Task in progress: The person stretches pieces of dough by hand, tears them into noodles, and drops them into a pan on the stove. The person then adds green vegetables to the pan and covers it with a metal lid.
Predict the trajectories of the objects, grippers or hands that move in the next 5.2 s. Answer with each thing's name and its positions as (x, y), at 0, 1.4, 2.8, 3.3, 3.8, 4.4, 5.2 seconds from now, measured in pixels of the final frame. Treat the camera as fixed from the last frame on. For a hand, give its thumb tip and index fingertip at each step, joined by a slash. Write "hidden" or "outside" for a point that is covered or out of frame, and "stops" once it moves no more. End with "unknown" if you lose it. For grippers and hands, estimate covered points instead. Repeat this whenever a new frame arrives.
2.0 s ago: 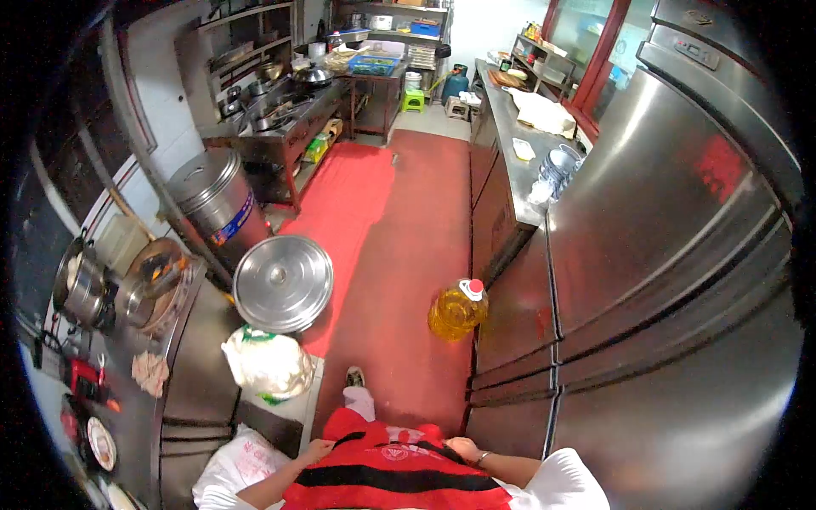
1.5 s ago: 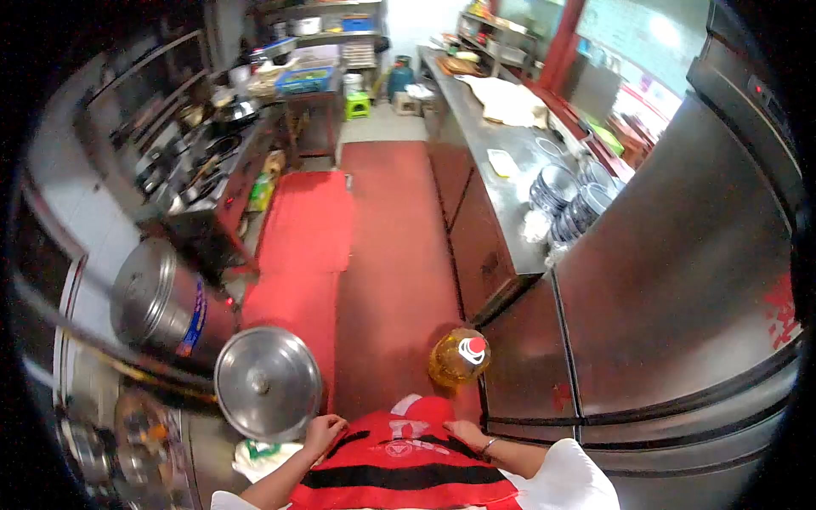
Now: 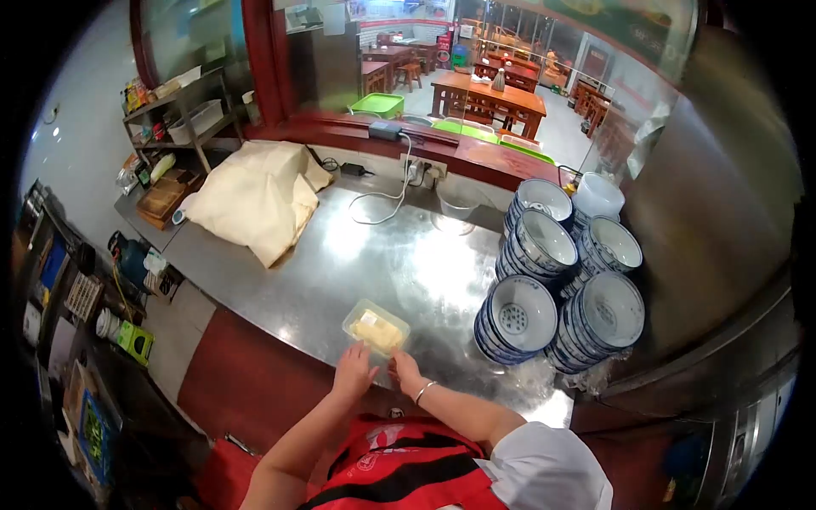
clear plastic food container: (376, 330) (339, 292) (339, 294) (356, 295) (356, 297) (344, 294) (338, 300)
clear plastic container lid: (376, 326) (340, 291) (341, 294) (308, 267) (299, 289) stops
pale strip of dough: (372, 335) (335, 295) (336, 295) (351, 297) (351, 299) hidden hidden
left hand: (374, 371)/(365, 350) (353, 318)/(353, 312) (320, 290)/(316, 288) (279, 258)/(286, 266) (303, 289)/(303, 280) (354, 303)/(362, 298) (337, 298)/(346, 287)
right hand: (391, 347)/(387, 354) (346, 315)/(358, 292) (344, 309)/(357, 283) (358, 312)/(376, 287) (376, 310)/(386, 298) (366, 301)/(370, 291) (353, 298)/(352, 286)

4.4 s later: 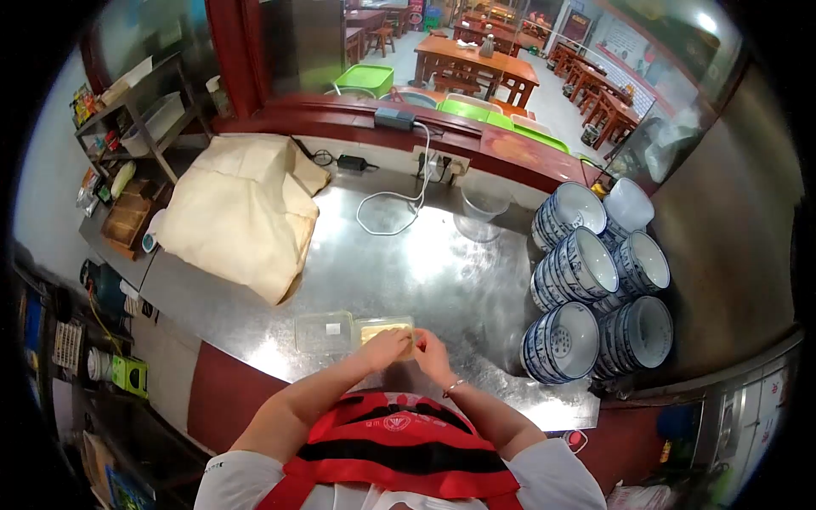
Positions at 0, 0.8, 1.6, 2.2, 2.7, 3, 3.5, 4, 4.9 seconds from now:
clear plastic food container: (384, 337) (383, 350) (426, 300) (399, 331) (391, 339) stops
pale strip of dough: hidden hidden hidden (400, 338) (389, 348) (385, 350) (378, 349) (367, 343) (367, 346)
left hand: (401, 350)/(408, 341) (384, 351)/(392, 337) (358, 365)/(355, 349) (376, 336)/(374, 330) (365, 347)/(364, 342) (356, 342)/(356, 340) (354, 334)/(353, 334) (353, 348)/(353, 347) (354, 347)/(355, 346)
right hand: (415, 346)/(417, 332) (405, 351)/(401, 336) (424, 330)/(425, 326) (422, 324)/(423, 318) (415, 354)/(420, 350) (413, 361)/(418, 358) (392, 349)/(389, 340) (371, 344)/(365, 338) (368, 343)/(367, 341)

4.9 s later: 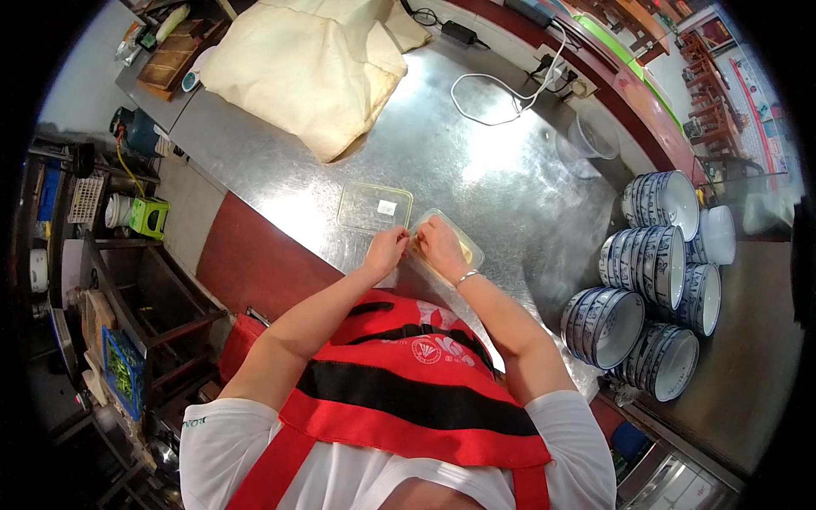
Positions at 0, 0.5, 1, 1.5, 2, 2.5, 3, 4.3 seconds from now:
clear plastic food container: (447, 245) (448, 246) (449, 242) (444, 251) (427, 255) stops
pale strip of dough: (422, 244) (426, 237) (428, 242) (437, 250) (464, 249) (459, 242) (447, 232) (414, 260)
left hand: (406, 239)/(408, 238) (406, 239)/(407, 238) (405, 239)/(403, 244) (409, 238)/(407, 239) (449, 264)/(452, 252) (428, 237)/(434, 232) (384, 223)/(386, 217) (272, 190)/(280, 189)
right hand: (424, 240)/(424, 237) (431, 250)/(431, 245) (428, 258)/(431, 249) (445, 263)/(448, 256) (483, 239)/(477, 232) (492, 235)/(494, 233) (512, 232)/(509, 229) (580, 328)/(575, 321)

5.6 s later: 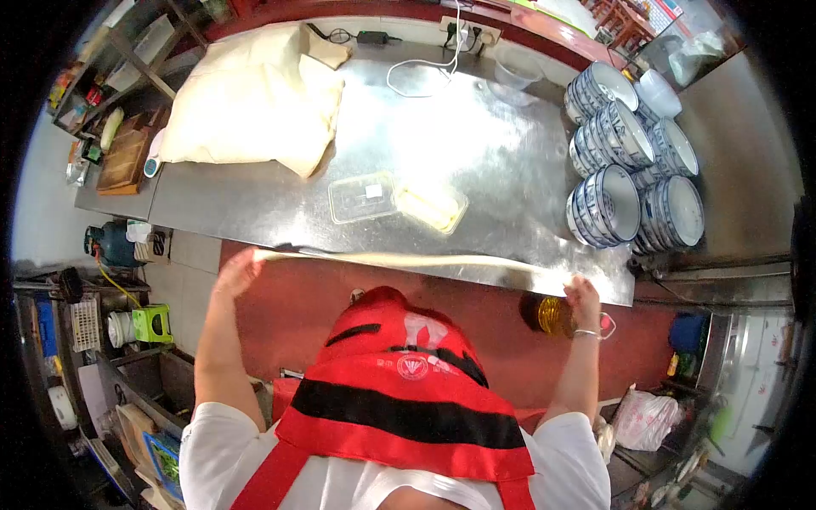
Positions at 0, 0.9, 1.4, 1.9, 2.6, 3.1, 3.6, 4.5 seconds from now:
pale strip of dough: (414, 260) (436, 260) (453, 234) (473, 241) (478, 242) (494, 244) (477, 215) (468, 209)
left hand: (250, 250)/(256, 250) (288, 201)/(287, 192) (523, 208)/(528, 221) (508, 227)/(517, 234) (494, 252)/(515, 243) (488, 177)/(535, 227) (496, 156)/(516, 185) (465, 231)/(474, 244)
right hand: (582, 275)/(577, 278) (557, 196)/(545, 196) (556, 179)/(555, 176) (610, 170)/(591, 164) (604, 170)/(584, 167) (553, 196)/(525, 192) (478, 229)/(464, 221) (498, 191)/(494, 180)

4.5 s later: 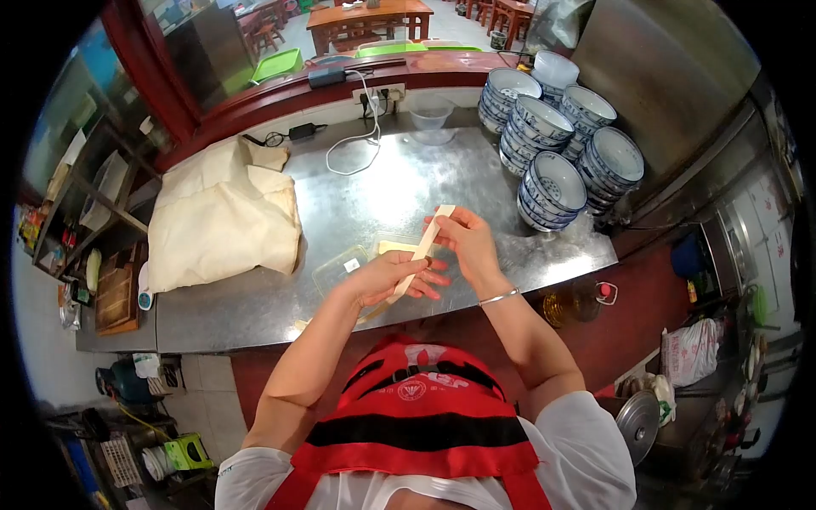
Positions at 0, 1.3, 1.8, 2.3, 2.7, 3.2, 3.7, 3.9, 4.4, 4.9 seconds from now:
pale strip of dough: (425, 242) (351, 250) (347, 248) (334, 258) (282, 228) (196, 305) (129, 497) hidden hidden hidden
left hand: (428, 258)/(441, 267) (353, 201)/(374, 200) (342, 245)/(371, 252) (321, 231)/(351, 224) (238, 164)/(259, 151) (134, 254)/(146, 233) (124, 506)/(119, 481) unknown
right hand: (441, 218)/(436, 212) (355, 270)/(342, 264) (353, 214)/(348, 205) (344, 201)/(336, 208) (321, 277)/(308, 278) (258, 359)/(243, 362) outside unknown

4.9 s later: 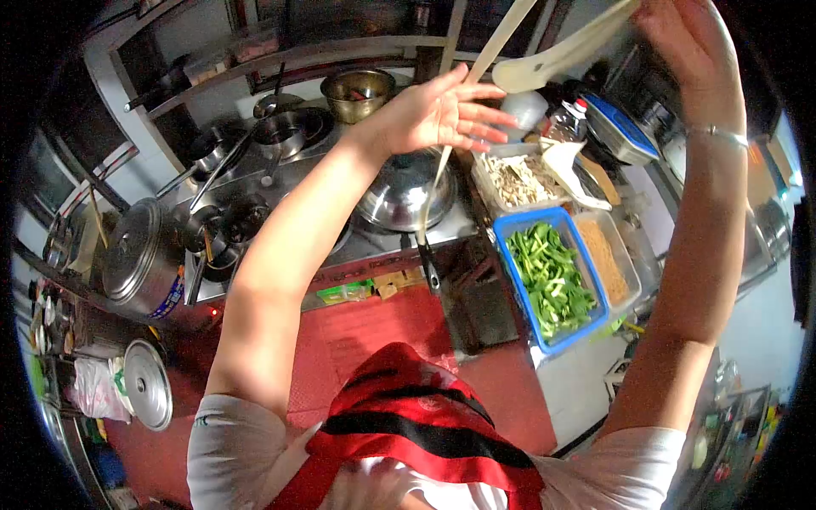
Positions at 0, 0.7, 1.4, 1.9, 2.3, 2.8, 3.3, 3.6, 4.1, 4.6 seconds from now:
pale strip of dough: (504, 36) (515, 6) (489, 10) (457, 1) (430, 2) (387, 9) (428, 50) (430, 67) (444, 74) (439, 63)
domed metal pan lid: (407, 189) (401, 182) (292, 130) (262, 138) (273, 142) (290, 104) stops
left hand: (466, 65)/(506, 99) (408, 170)/(408, 151) (290, 90)/(282, 81) (258, 108)/(248, 104) (268, 114)/(258, 107) (366, 36)/(378, 25) (409, 65)/(425, 63) (397, 76)/(415, 72) (421, 94)/(431, 74) (435, 63)/(449, 58)

